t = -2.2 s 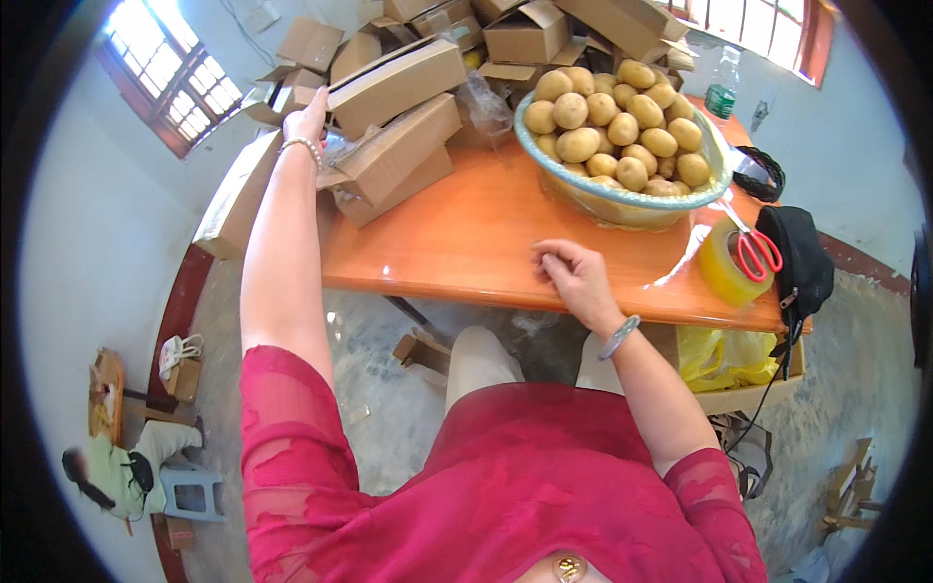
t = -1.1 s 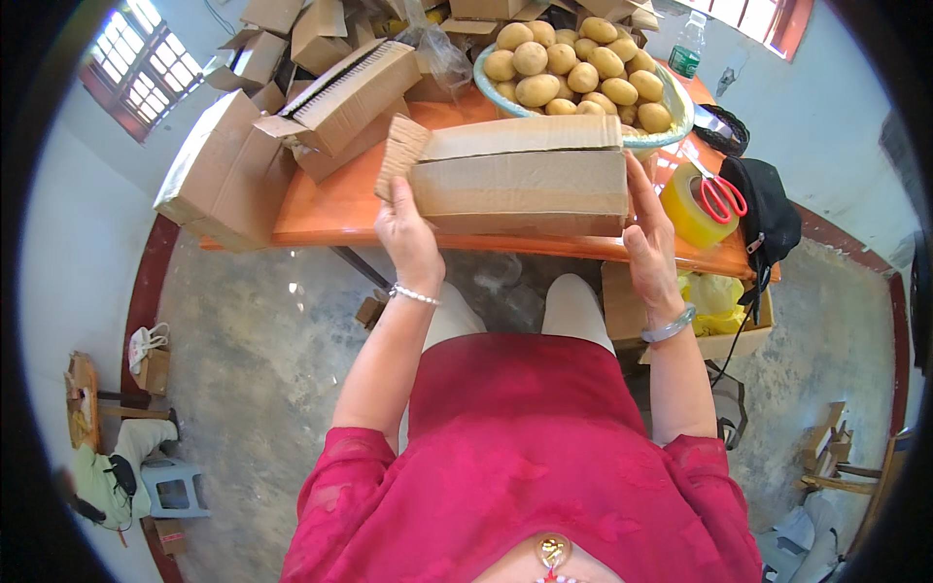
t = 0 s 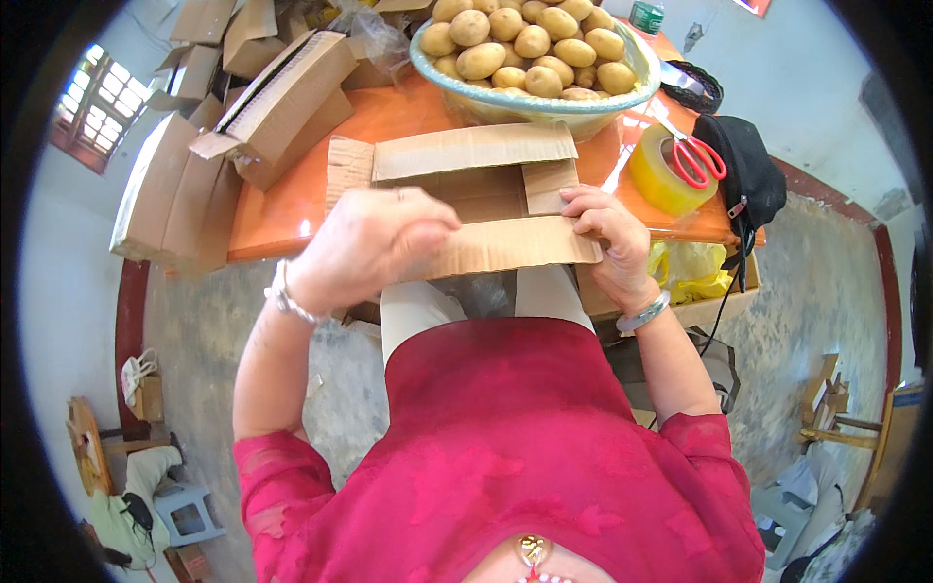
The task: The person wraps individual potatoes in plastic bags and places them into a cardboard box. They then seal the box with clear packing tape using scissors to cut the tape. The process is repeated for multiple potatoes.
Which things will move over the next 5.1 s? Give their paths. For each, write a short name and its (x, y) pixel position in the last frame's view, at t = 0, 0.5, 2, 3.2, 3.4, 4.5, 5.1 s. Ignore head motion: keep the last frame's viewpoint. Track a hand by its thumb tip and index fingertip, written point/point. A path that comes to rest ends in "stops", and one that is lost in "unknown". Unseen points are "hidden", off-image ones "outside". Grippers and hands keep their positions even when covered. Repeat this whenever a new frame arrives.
long brown cardboard box: (469, 201) (461, 212) (479, 171) (487, 176) (486, 177) (495, 166) (489, 179)
left hand: (443, 235)/(442, 228) (409, 220)/(426, 141) (432, 119)/(418, 105) (270, 197)/(267, 186) (249, 236)/(250, 213) (402, 211)/(422, 171) (410, 230)/(414, 176)
right hand: (576, 230)/(582, 228) (568, 255)/(572, 256) (584, 176)/(597, 190) (595, 194)/(576, 141) (593, 197)/(573, 147) (556, 217)/(534, 192) (674, 291)/(669, 282)

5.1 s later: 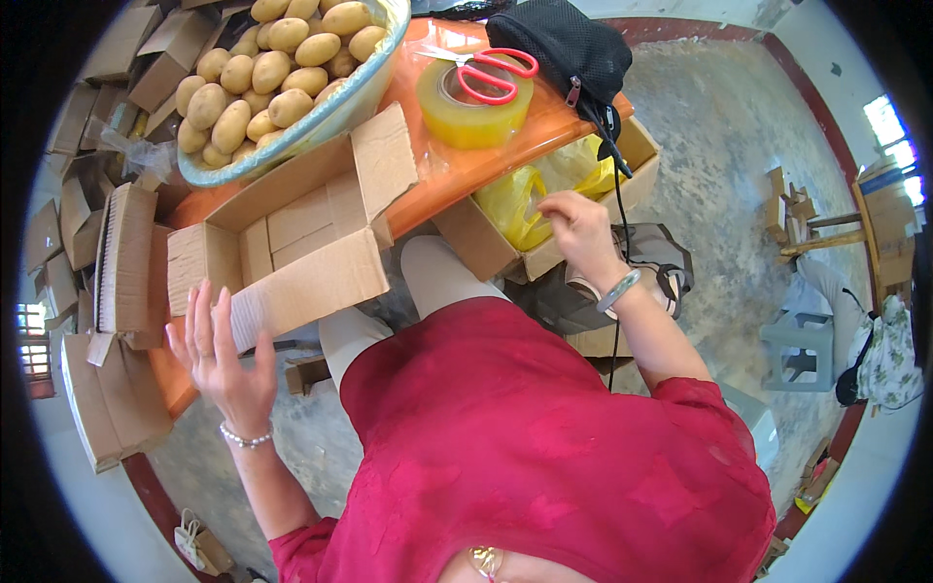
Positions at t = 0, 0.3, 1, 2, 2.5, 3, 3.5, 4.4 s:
clear plastic bag: hidden hidden (574, 185) (436, 304) (467, 306) (451, 292) (408, 366) (373, 404)
left hand: (255, 327)/(222, 288) (374, 371)/(378, 359) (460, 329)/(462, 318) (432, 333)/(440, 322) (394, 332)/(395, 320) (430, 314)/(431, 290) (398, 369)/(392, 356) (282, 409)/(276, 400)
right hand: (554, 215)/(543, 208) (553, 192)/(552, 177) (590, 191)/(586, 182) (479, 299)/(462, 244) (508, 224)/(499, 222) (487, 262)/(487, 204) (472, 294)/(455, 262) (445, 317)/(440, 314)

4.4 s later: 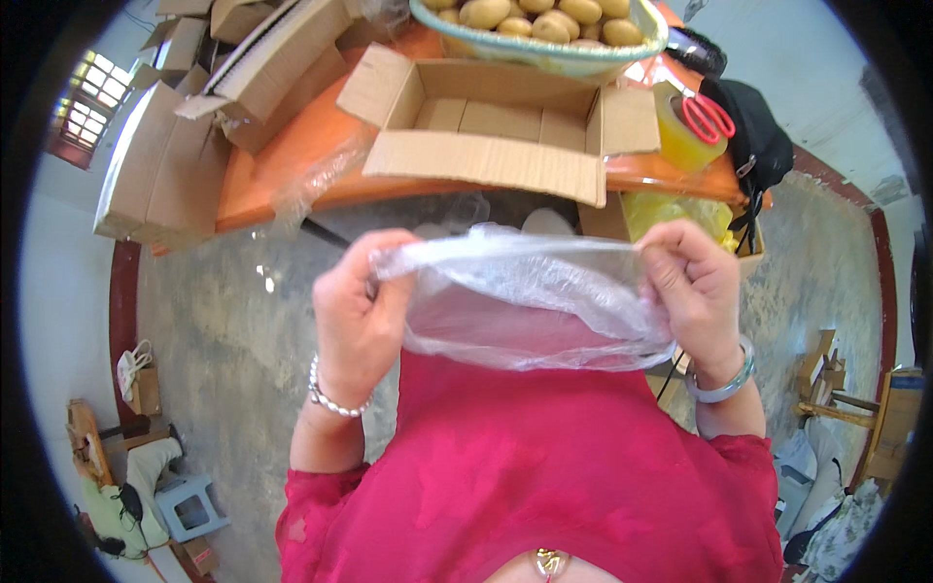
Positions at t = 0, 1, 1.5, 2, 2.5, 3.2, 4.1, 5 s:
clear plastic bag: (532, 299) (551, 290) (541, 276) (554, 286) (553, 282) (557, 272) (556, 285) (550, 284)
yellow potato: hidden hidden hidden hidden outside hidden (536, 258) (531, 272)
left hand: (413, 260)/(411, 248) (483, 280)/(480, 274) (484, 280)/(480, 273) (501, 283)/(496, 279) (499, 282)/(494, 277) (503, 263)/(493, 265) (509, 289)/(506, 263) (530, 296)/(531, 241)
right hand: (640, 255)/(634, 251) outside outside (553, 2)/outside outside outside (551, 267)/(535, 245) (542, 286)/(530, 257)

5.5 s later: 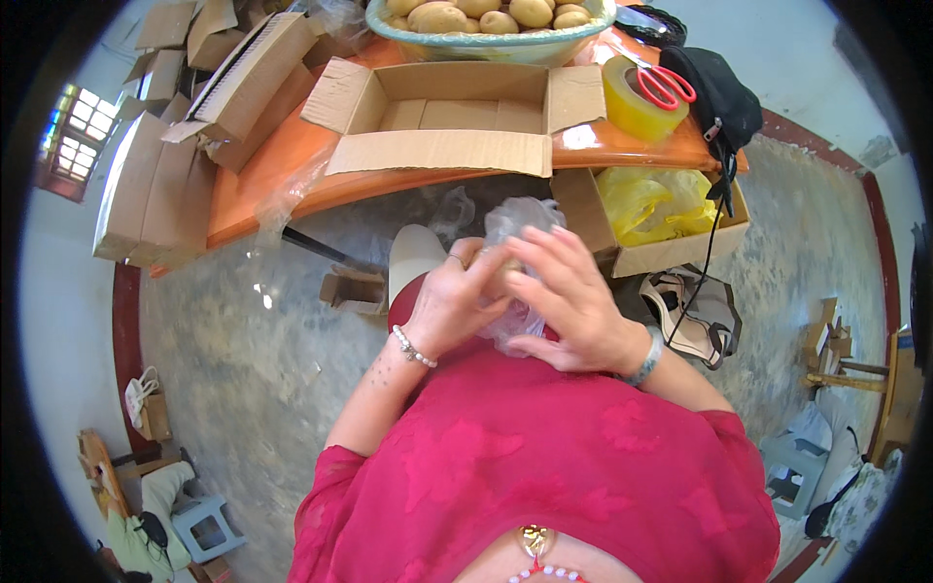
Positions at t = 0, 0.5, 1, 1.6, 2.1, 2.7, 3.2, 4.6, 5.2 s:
clear plastic bag: (520, 262) (509, 274) (481, 248) (513, 311) (545, 282) (539, 287) (531, 284) (505, 273) (508, 263)
yellow potato: (509, 270) (507, 271) (479, 242) (526, 285) (557, 278) (551, 281) (535, 277) (505, 273) (508, 264)
left hand: (505, 299)/(506, 249) (525, 306)/(494, 225) (515, 263)/(520, 242) (528, 334)/(546, 299) (523, 294)/(512, 289) (522, 295)/(527, 280) (508, 275)/(514, 271) (493, 277)/(498, 249) (502, 278)/(488, 244)
right hand: (525, 326)/(512, 269) (520, 282)/(517, 270) (506, 281)/(514, 269) (553, 304)/(506, 277) (546, 283)/(545, 238) (555, 321)/(531, 259) (529, 295)/(520, 274) (538, 269)/(524, 224) (516, 291)/(503, 245)

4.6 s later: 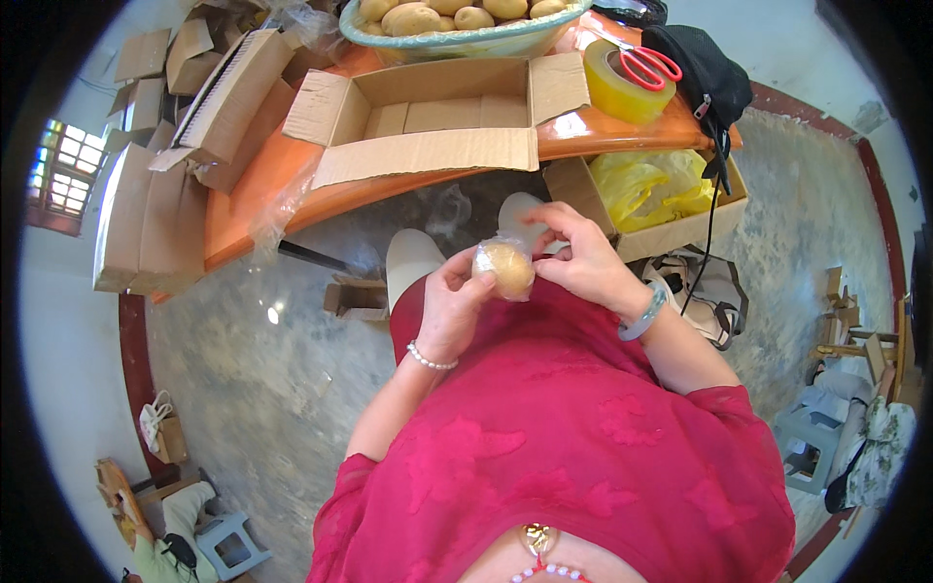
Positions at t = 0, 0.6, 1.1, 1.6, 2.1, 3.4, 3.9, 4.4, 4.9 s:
clear plastic bag: (504, 270) (506, 259) (508, 262) (439, 206) (439, 109) (389, 122) stops
yellow potato: (504, 270) (506, 261) (508, 264) (439, 208) (437, 111) (388, 122) stops
left hand: (492, 275)/(495, 245) (501, 276)/(485, 241) (506, 289)/(491, 239) (441, 256)/(412, 184) (377, 208)/(340, 118) (391, 184)/(402, 150) (390, 179)/(400, 146) (389, 177)/(398, 147) (424, 195)/(384, 146)
right hand: (538, 263)/(520, 218) (516, 288)/(500, 241) (521, 294)/(493, 241) (461, 264)/(421, 180) (455, 138)/(433, 100) (391, 118)/(404, 122) (400, 113)/(420, 109) (409, 142)/(387, 99) (578, 36)/(561, 30)

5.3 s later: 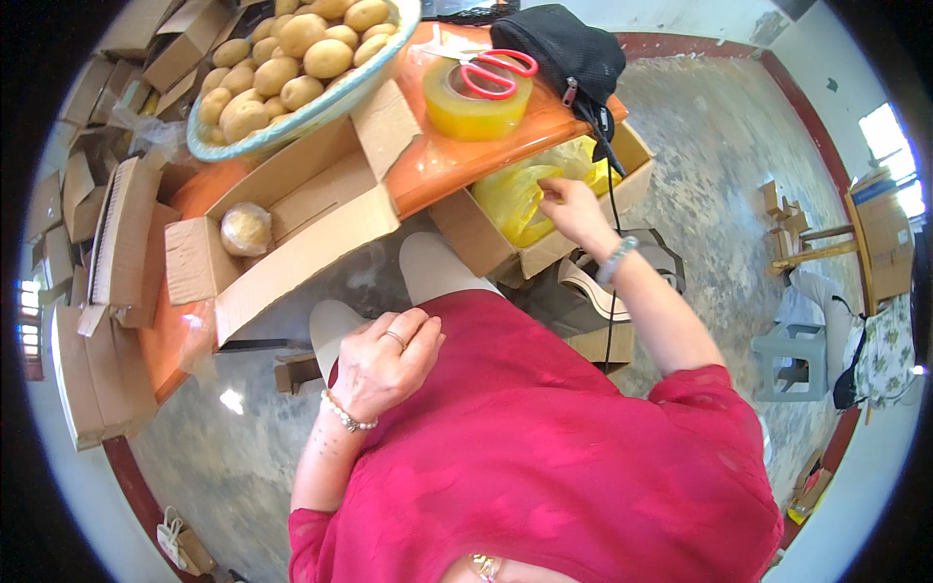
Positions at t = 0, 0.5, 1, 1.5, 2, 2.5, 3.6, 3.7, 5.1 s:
clear plastic bag: hidden hidden (548, 187) (527, 221) (443, 257) (414, 290) (413, 292) (411, 295) (375, 360)
left hand: (431, 334)/(434, 322) (430, 332)/(429, 324) (428, 336)/(429, 327) (461, 309)/(449, 276) (433, 280)/(441, 286) (344, 300)/(351, 292) (345, 301)/(349, 292) (344, 301)/(348, 292) (316, 400)/(296, 371)
right hand: (539, 203)/(539, 184) (516, 193)/(511, 183) (555, 173)/(560, 161) (514, 258)/(511, 249) (455, 287)/(449, 258) (515, 275)/(498, 258) (474, 275)/(467, 231) (476, 287)/(464, 231) (457, 265)/(462, 268)

